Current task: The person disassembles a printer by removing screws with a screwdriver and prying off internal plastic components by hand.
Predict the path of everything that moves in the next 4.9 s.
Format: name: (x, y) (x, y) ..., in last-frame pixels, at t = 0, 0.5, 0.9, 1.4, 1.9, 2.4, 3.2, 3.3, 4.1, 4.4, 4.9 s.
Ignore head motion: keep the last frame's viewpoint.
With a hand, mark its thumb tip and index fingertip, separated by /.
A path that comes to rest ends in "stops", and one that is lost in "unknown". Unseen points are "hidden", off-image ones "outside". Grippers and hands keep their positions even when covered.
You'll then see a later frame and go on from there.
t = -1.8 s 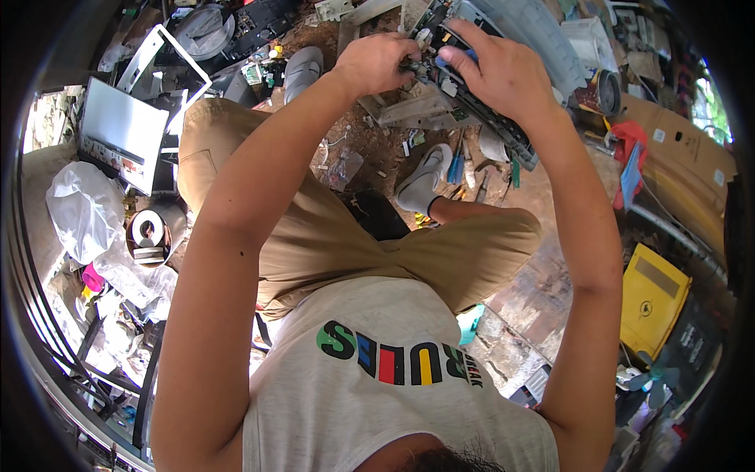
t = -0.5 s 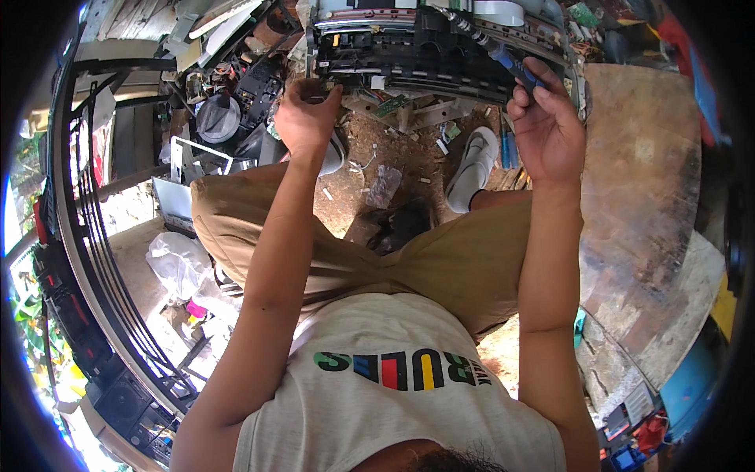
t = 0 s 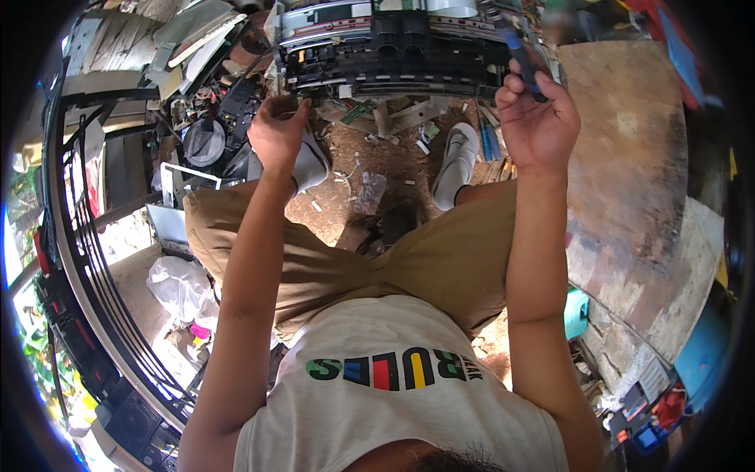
grey printer body: (395, 50) (395, 50) (395, 50) (395, 50) (395, 50) (371, 34) (346, 43) (346, 42) (369, 46) (413, 31) outside
blue-handled screwdriver: (516, 50) (585, 75) (592, 82) (593, 82) (588, 81) (540, 207) hidden hidden (515, 232) hidden hidden
flat metal bar tool with green grip: hidden hidden hidden hidden hidden (498, 214) (498, 214) (498, 214) (549, 282) (623, 174) (545, 76)
metal rail with black print carriage: (389, 28) (403, 25) (406, 24) (409, 22) (407, 23) (408, 16) stops
left hand: (306, 103)/(286, 102) (427, 55)/(363, 6) (390, 48)/(335, 9) (377, 50)/(328, 13) (374, 52)/(329, 13) (244, 80)/(245, 80) (239, 84)/(258, 82) (238, 84)/(257, 82) (256, 87)/(272, 84) (282, 64)/(304, 58) (213, 32)/(238, 29)
right hand: (546, 80)/(528, 49) (581, 97)/(570, 68) (586, 104)/(576, 74) (583, 102)/(578, 78) (582, 102)/(578, 78) (529, 217)/(533, 210) (509, 216)/(518, 217) (506, 217)/(514, 219) (546, 279)/(543, 285) (612, 174)/(603, 171) (519, 75)/(521, 73)

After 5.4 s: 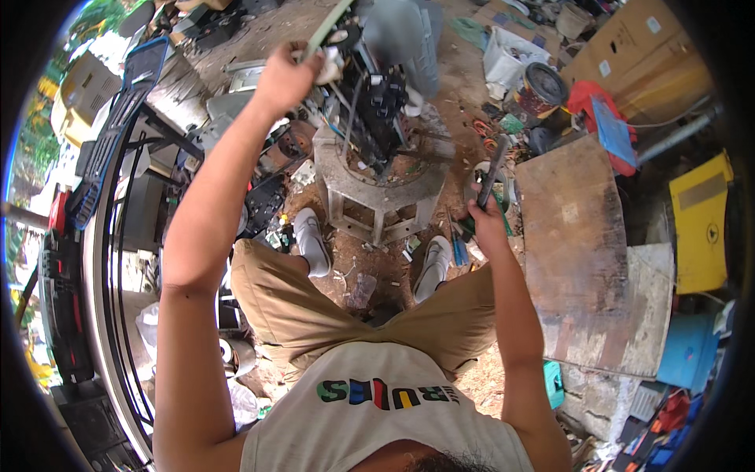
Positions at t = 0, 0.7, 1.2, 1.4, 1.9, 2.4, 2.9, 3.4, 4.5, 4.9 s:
grey printer body: (383, 71) (434, 93) (437, 93) (438, 89) (433, 95) (410, 110) (388, 98) (361, 97) (335, 129) (337, 129)
flat metal bar tool with green grip: (490, 179) (511, 148) hidden (521, 169) (527, 91) (529, 118) (529, 142) (557, 201) (596, 179) (591, 166)
metal rail with black print carriage: (383, 88) (383, 88) (383, 88) (383, 88) (442, 141) (418, 123) (468, 160) (478, 180) (508, 168) (507, 160)
left hand: (320, 51)/(299, 48) (420, 80)/(401, 61) (423, 79)/(403, 61) (426, 82)/(404, 65) (429, 85)/(402, 67) (444, 96)/(413, 31) (367, 45)/(351, 22) (309, 54)/(300, 42) (268, 107)/(268, 113) (267, 114)/(264, 112)
right hand: (469, 200)/(470, 187) (508, 185)/(503, 165) unknown

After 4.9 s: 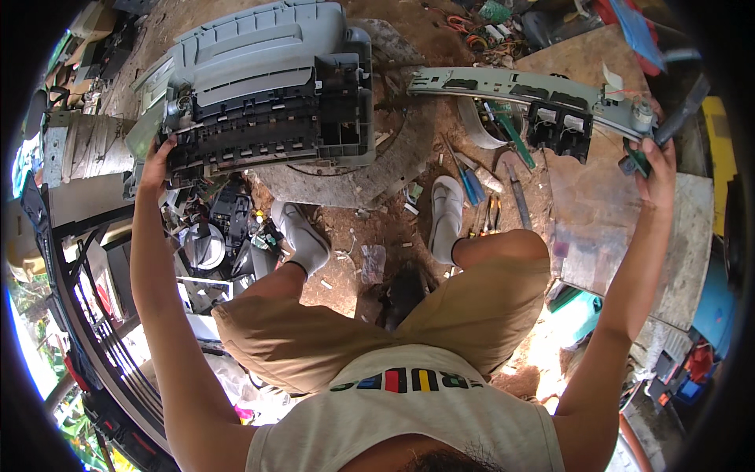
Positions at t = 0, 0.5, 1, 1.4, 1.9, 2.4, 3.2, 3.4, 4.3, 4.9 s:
grey printer body: (269, 97) (287, 112) (253, 136) stops
flat metal bar tool with green grip: (668, 125) (684, 113) (684, 152) (677, 201) (639, 300) (572, 261) (521, 272) (516, 268) (508, 269) (454, 316)
metal rail with black print carriage: (537, 99) (552, 108) hidden hidden (221, 417) (255, 340) (252, 316) (246, 311) (298, 300) (301, 443)
left hand: (173, 137)/(172, 130) (190, 170)/(190, 164) (363, 137)/(283, 60) (319, 246)/(309, 159) (218, 372)/(330, 275) (245, 353)/(338, 289) (328, 302)/(313, 276) (326, 293)/(295, 271) (363, 328)/(348, 296) (274, 352)/(340, 258)
right hand: (646, 137)/(643, 101) (649, 124)/(651, 85) unknown

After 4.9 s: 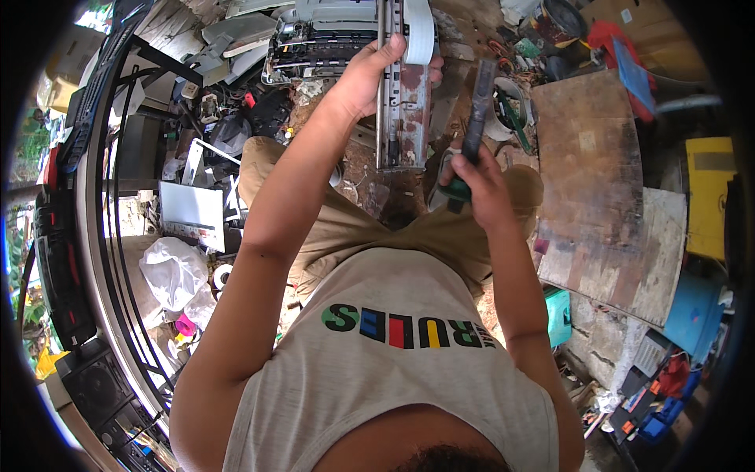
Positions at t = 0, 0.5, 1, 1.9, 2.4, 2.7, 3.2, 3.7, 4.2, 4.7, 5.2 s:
grey printer body: (336, 41) (336, 41) (336, 41) (336, 41) (336, 41) (336, 41) (362, 39) (362, 38) (363, 36) (349, 36) (341, 61)
flat metal bar tool with green grip: (473, 132) (459, 126) (450, 117) (467, 89) (622, 146) (603, 206) (531, 262) (531, 256) (532, 267) (481, 222) hidden
metal rail with black print carriage: (402, 53) (408, 56) (354, 45) (400, 62) (611, 96) (608, 151) (525, 239) stops
left hand: (396, 35)/(428, 44) (419, 19)/(429, 30) (338, 13)/(374, 27) (428, 85)/(417, 83) (616, 146)/(594, 108) (558, 153)/(553, 130) (285, 48)/(289, 47) (294, 49)/(296, 46) (303, 57)/(303, 55) (269, 57)/(265, 55) (249, 52)/(239, 62)
right hand: (455, 156)/(453, 146) (442, 134)/(436, 130) (439, 129)/(428, 124) (438, 110)/(441, 107) (572, 159)/(590, 145) (571, 200)/(582, 205) (502, 260)/(513, 272) (502, 264)/(520, 274) (510, 269)/(522, 280) (472, 236)/(478, 237) (492, 231)/(495, 237)

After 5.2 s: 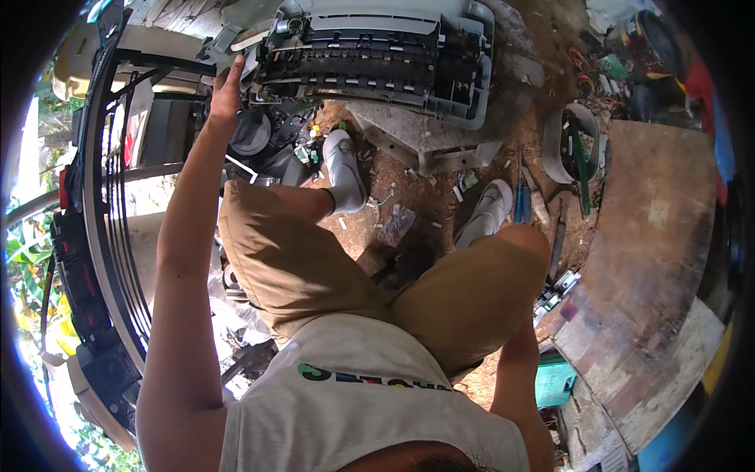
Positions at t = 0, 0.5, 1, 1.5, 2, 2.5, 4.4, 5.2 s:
grey printer body: (372, 57) (391, 59) (427, 62) (457, 84) (464, 78) (466, 76) (456, 68) (461, 60)
left hand: (239, 60)/(240, 64) (270, 42)/(292, 54) (270, 55)/(310, 59) (306, 82)/(336, 82) (319, 80)/(344, 92) (320, 81)/(346, 92) (324, 84)/(350, 89) (336, 79)/(361, 86)
right hand: (524, 278)/(526, 285) (507, 106)/(509, 102) (552, 123)/(553, 106) (563, 153)/(566, 139) (566, 150)/(565, 136) (569, 153)/(567, 137) (374, 125)/(367, 89) (360, 122)/(312, 68)

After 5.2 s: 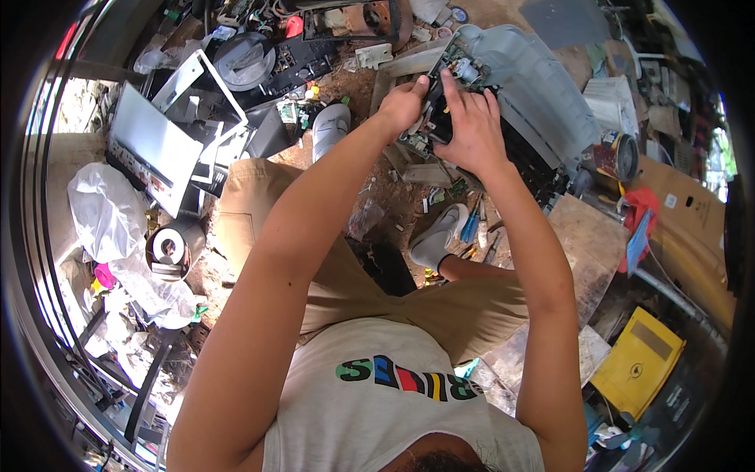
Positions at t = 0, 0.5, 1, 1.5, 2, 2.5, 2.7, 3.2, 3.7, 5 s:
left hand: (421, 76)/(424, 91) (440, 85)/(410, 89) (416, 63)/(410, 74) (449, 64)/(423, 61) (450, 64)/(425, 63) (457, 68)/(426, 67) (461, 68)/(430, 69) stops
right hand: (442, 141)/(447, 71) (503, 176)/(525, 153) (548, 181)/(557, 173) (545, 182)/(554, 174) (539, 177)/(549, 168) (469, 97)/(472, 94) (472, 94)/(473, 95) (486, 75)/(494, 82) (498, 66)/(491, 80) (476, 93)/(482, 92)

